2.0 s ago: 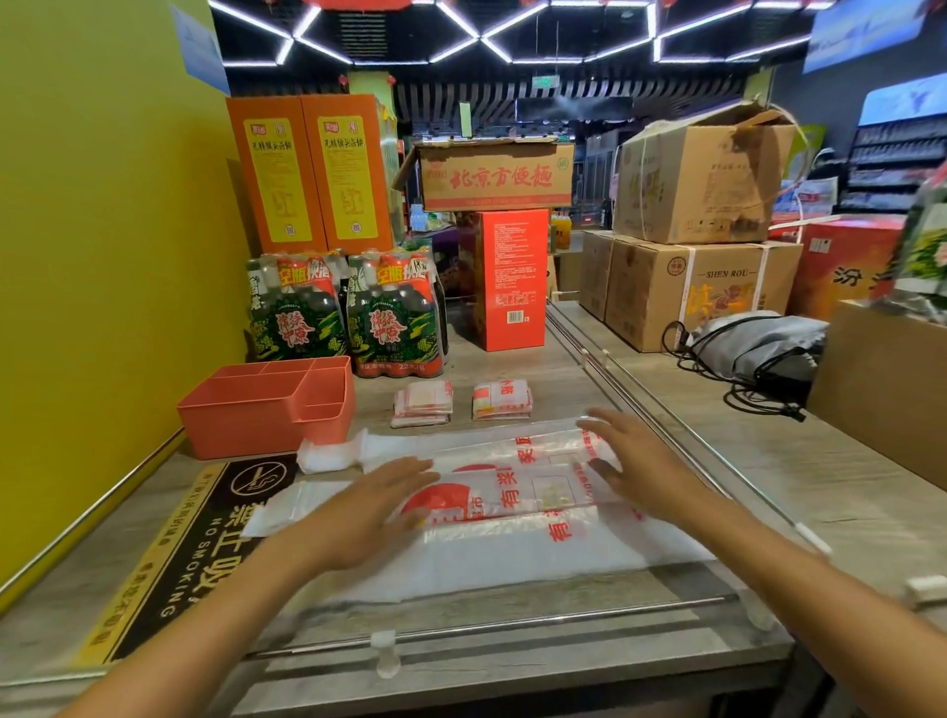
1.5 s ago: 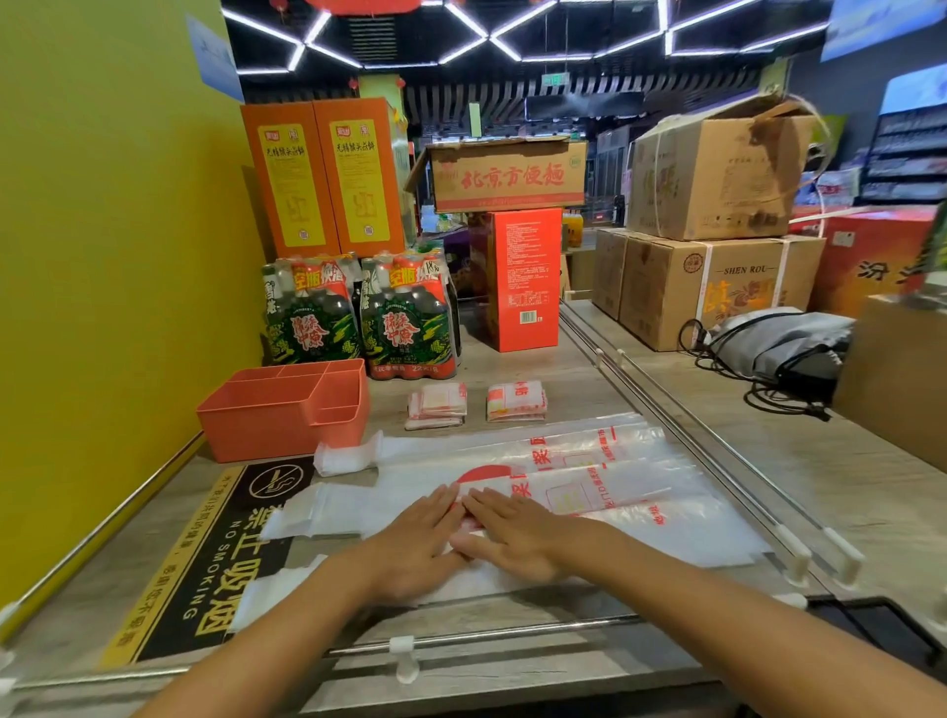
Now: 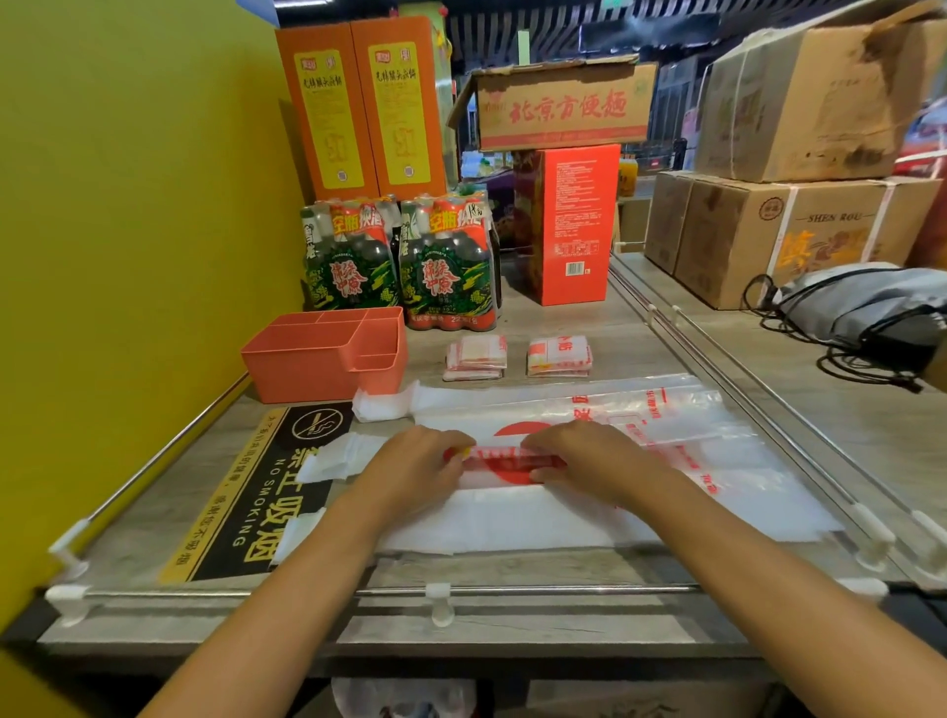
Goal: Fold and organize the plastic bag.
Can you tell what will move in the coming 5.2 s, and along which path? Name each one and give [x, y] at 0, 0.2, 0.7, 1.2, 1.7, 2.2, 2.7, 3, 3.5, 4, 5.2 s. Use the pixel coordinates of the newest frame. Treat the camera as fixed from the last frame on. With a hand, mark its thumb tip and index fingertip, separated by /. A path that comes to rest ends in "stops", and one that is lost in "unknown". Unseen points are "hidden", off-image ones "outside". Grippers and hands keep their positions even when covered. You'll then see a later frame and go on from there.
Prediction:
white plastic bag with red print: [511, 462] [512, 455] [518, 457] [529, 460] [532, 462] [535, 460] [535, 462] [540, 461] [560, 459] [570, 460] [579, 458]
left hand: [458, 456]/[474, 441] [474, 460]/[485, 439] [394, 456]/[431, 437] [343, 435]/[369, 415] [380, 459]/[410, 426] [382, 466]/[393, 450] [390, 452]/[365, 415] [393, 423]/[390, 411] [431, 418]/[428, 399] [427, 418]/[437, 390] [467, 460]/[482, 428]
right hand: [530, 474]/[527, 464] [533, 459]/[512, 433] [521, 471]/[496, 457] [519, 475]/[500, 469] [513, 484]/[496, 467] stops

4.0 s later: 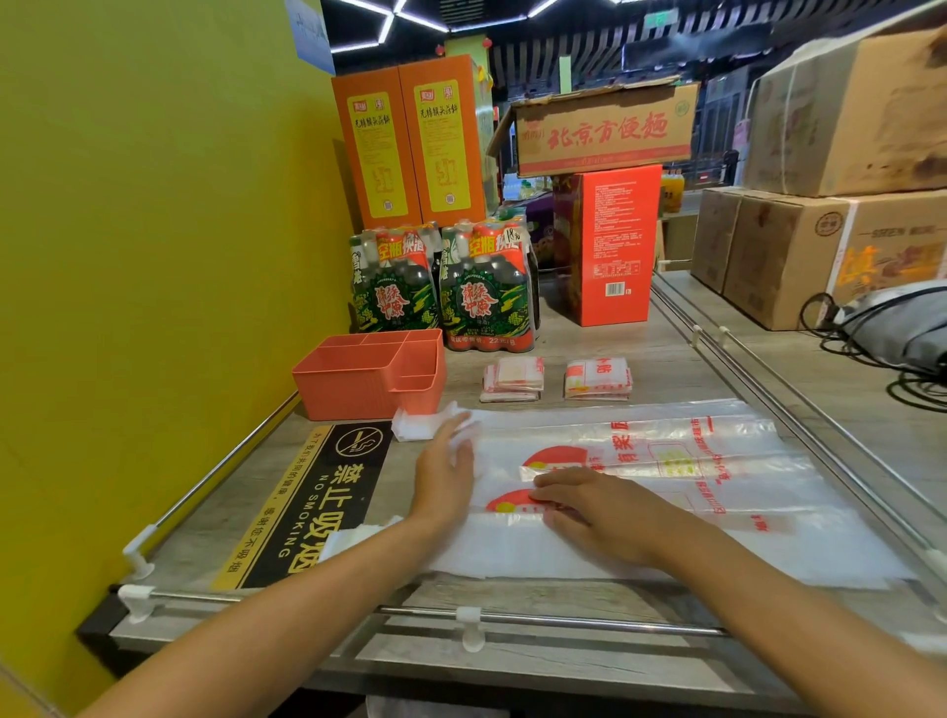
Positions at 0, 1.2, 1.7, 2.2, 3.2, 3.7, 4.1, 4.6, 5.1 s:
left hand: [463, 440]/[473, 412] [501, 482]/[517, 451] [520, 513]/[505, 454] [512, 512]/[490, 452] [495, 482]/[473, 438] [474, 457]/[496, 447] [436, 436]/[457, 415] [499, 504]/[492, 459] [481, 476]/[481, 448]
right hand: [546, 508]/[528, 488] [546, 509]/[527, 485] [537, 514]/[515, 474] [517, 529]/[500, 497] [521, 532]/[507, 486] [527, 527]/[514, 469] [529, 526]/[515, 484] stops

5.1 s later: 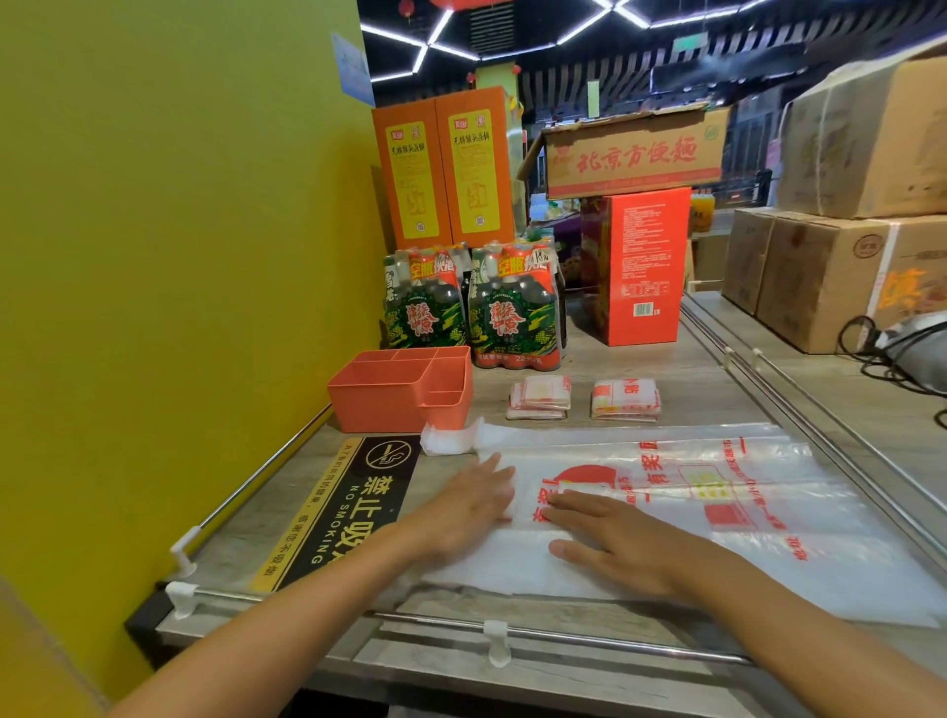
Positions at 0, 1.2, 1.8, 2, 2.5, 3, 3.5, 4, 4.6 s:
left hand: [509, 493]/[509, 464] [470, 463]/[467, 431] [547, 499]/[551, 460] [549, 511]/[549, 469] [552, 512]/[542, 461] [531, 505]/[536, 467] [530, 497]/[535, 469] [513, 479]/[486, 433] [515, 472]/[499, 454]
right hand: [558, 543]/[543, 506] [564, 535]/[550, 505] [562, 544]/[544, 509] [563, 533]/[548, 511] [561, 538]/[547, 499] [564, 541]/[553, 500] [565, 543]/[552, 502] [564, 543]/[551, 501] [559, 543]/[544, 482]

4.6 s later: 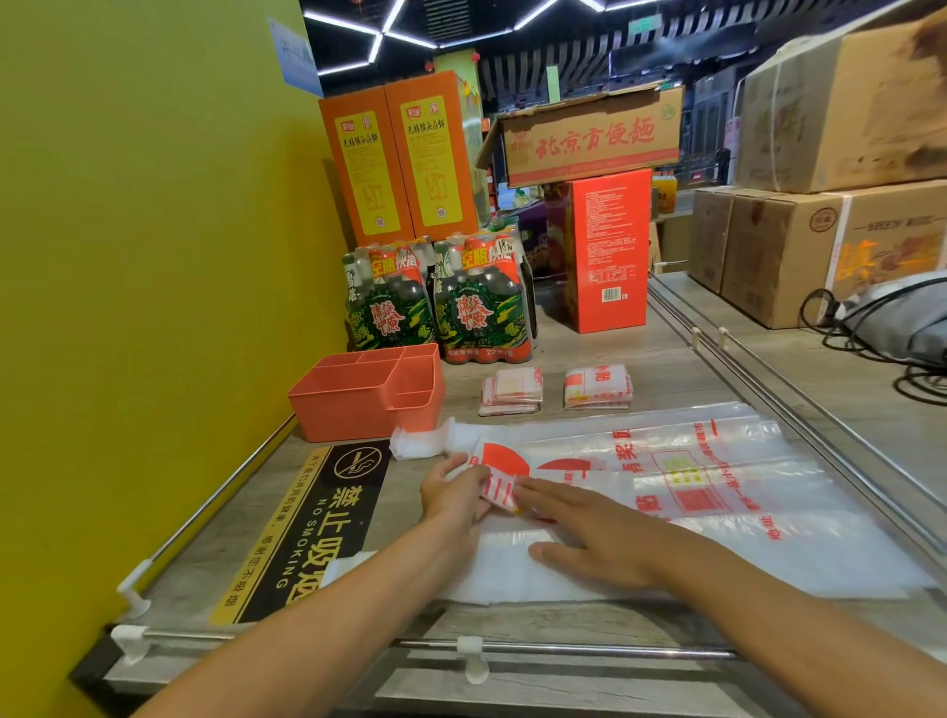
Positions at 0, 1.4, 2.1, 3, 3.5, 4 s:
white plastic bag with red print: [629, 491] [543, 493] [534, 494] [556, 481] [560, 493] [569, 488]
left hand: [486, 473]/[470, 455] [525, 493]/[517, 451] [509, 476]/[522, 454] [539, 471]/[557, 448] [542, 518]/[556, 455] [549, 491]/[571, 462]
right hand: [533, 545]/[516, 482] [538, 541]/[522, 506] [540, 541]/[525, 502] [556, 493]/[542, 489] [573, 502]/[552, 475] [571, 509]/[557, 464]

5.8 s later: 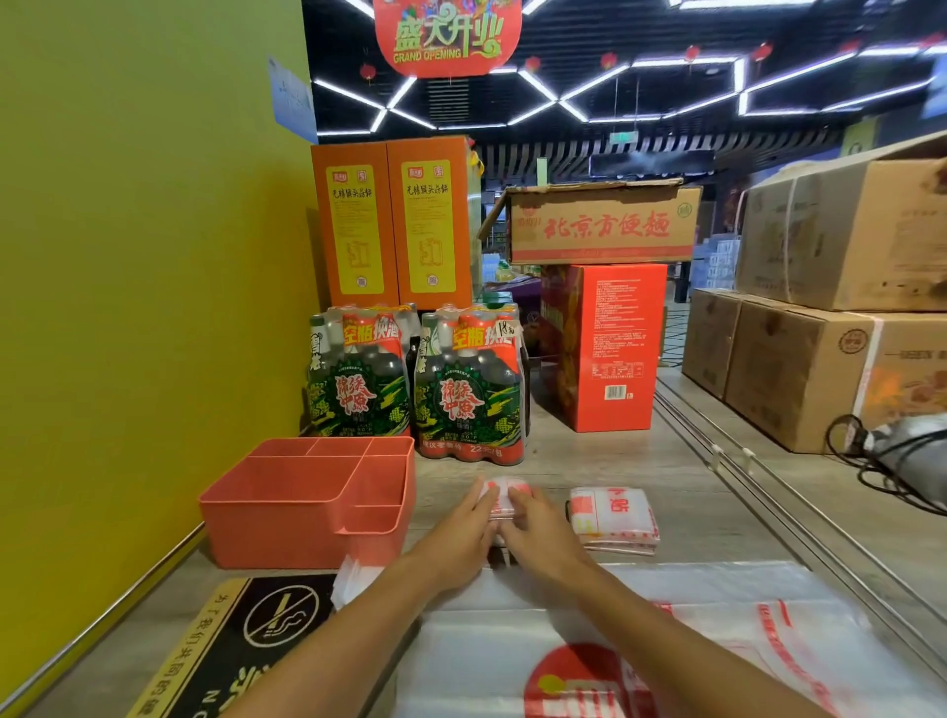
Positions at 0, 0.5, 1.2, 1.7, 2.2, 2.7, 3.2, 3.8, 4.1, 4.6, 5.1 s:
white plastic bag with red print: [610, 663] [610, 663] [610, 663] [610, 663] [610, 663] [610, 663] [610, 663] [600, 670] [606, 675] [600, 661] [596, 647]
left hand: [493, 520]/[491, 479] [494, 531]/[488, 483] [500, 543]/[498, 486] [498, 542]/[495, 490] [514, 531]/[498, 471] [521, 673]/[534, 597] outside outside outside outside outside/[537, 702]
right hand: [505, 526]/[503, 501] [501, 542]/[512, 487] [505, 541]/[515, 488] [501, 540]/[514, 490] [510, 514]/[516, 464] [643, 697]/[598, 621] outside outside outside outside outside/[775, 705]

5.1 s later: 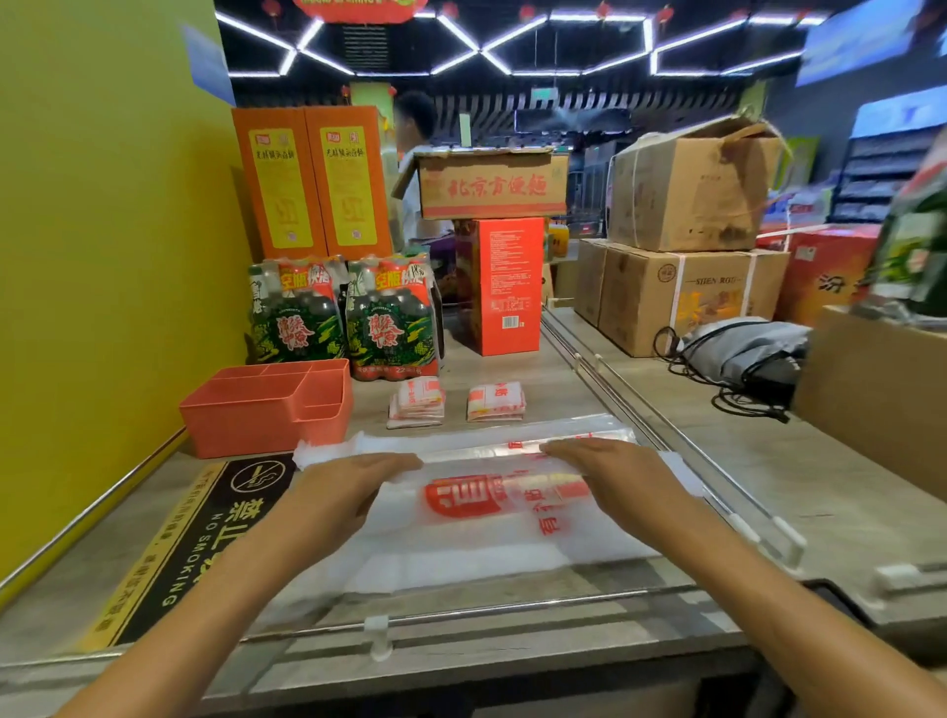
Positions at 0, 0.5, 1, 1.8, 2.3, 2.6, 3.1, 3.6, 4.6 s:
white plastic bag with red print: [488, 486] [496, 390] [496, 417] [480, 531] [488, 531] [488, 526] [480, 476] [481, 494] [476, 487]
left hand: [361, 486]/[421, 450] [347, 341]/[409, 292] [343, 318]/[398, 286] [394, 512]/[425, 477] [424, 509]/[441, 498] [408, 503]/[427, 475] [399, 450]/[406, 434] [439, 486]/[445, 470] [400, 487]/[426, 447]
right hand: [591, 477]/[542, 442] [628, 372]/[607, 296] [601, 335]/[569, 294] [538, 510]/[520, 476] [590, 495]/[581, 490] [589, 493]/[589, 466] [575, 434]/[572, 414] [532, 470]/[533, 462] [549, 480]/[536, 470]

